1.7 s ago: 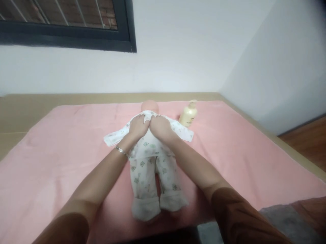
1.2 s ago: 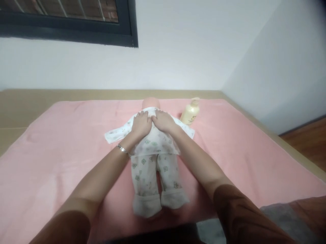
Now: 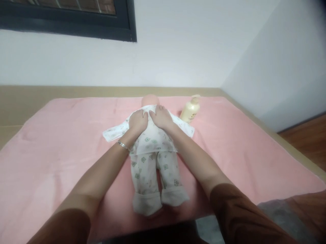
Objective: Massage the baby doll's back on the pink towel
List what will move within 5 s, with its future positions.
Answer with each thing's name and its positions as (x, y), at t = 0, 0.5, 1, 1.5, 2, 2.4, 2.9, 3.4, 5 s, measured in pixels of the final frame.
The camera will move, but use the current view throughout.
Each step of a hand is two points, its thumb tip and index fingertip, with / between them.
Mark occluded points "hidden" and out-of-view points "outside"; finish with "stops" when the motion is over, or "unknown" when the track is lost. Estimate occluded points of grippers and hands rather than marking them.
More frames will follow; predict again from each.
left hand: (145, 112)/(146, 116) (147, 114)/(149, 115) (147, 112)/(150, 113) (149, 114)/(151, 113) (151, 119)/(152, 114) (147, 116)/(150, 114) (147, 115)/(148, 109) (142, 113)/(147, 111) (142, 114)/(148, 112)
right hand: (150, 111)/(156, 108) (151, 110)/(157, 108) (150, 117)/(152, 110) (153, 113)/(156, 111) (156, 111)/(157, 115) (152, 118)/(155, 115) (153, 112)/(156, 112) (149, 114)/(150, 103) (147, 117)/(143, 112)

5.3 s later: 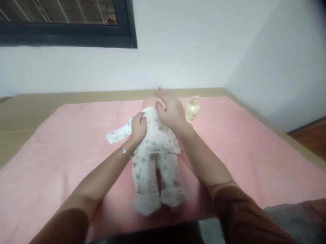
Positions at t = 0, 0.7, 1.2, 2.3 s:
left hand: (144, 117)/(146, 112) (162, 89)/(168, 92) (173, 89)/(186, 88) (122, 89)/(133, 85)
right hand: (158, 102)/(151, 92) (186, 85)/(189, 75) (182, 90)/(184, 91) (183, 99)/(183, 96)

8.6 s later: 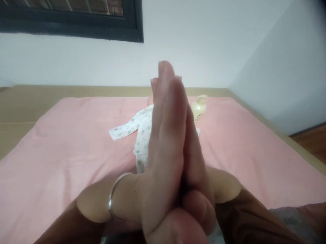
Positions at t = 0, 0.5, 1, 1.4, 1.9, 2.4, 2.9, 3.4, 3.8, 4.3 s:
baby doll in white patterned pajamas: (146, 142) (146, 142) (160, 146) stops

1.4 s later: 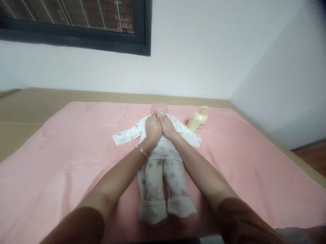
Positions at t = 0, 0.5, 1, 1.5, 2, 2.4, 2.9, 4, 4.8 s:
left hand: (158, 116)/(161, 119) (156, 121)/(158, 116) (149, 120)/(153, 118) (150, 120)/(154, 118) (153, 121)/(155, 118) (153, 122)/(155, 118) (160, 126)/(160, 119) (158, 122)/(156, 117) (158, 122)/(156, 116)
right hand: (160, 115)/(153, 112) (158, 119)/(155, 115) (152, 134)/(145, 128) (158, 126)/(163, 118) (158, 124)/(160, 116) (156, 125)/(155, 117) (164, 119)/(167, 117) (162, 127)/(163, 124) (161, 124)/(164, 118)

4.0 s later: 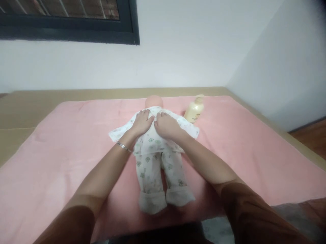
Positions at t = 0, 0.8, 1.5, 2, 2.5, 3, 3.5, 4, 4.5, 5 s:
right hand: (156, 121)/(158, 118) (156, 118)/(159, 111) (157, 117)/(159, 110) (159, 112)/(160, 106) (155, 121)/(155, 113) (157, 114)/(157, 107) (156, 114)/(157, 108) (156, 114)/(159, 108) (156, 119)/(159, 111) (159, 113)/(161, 112)

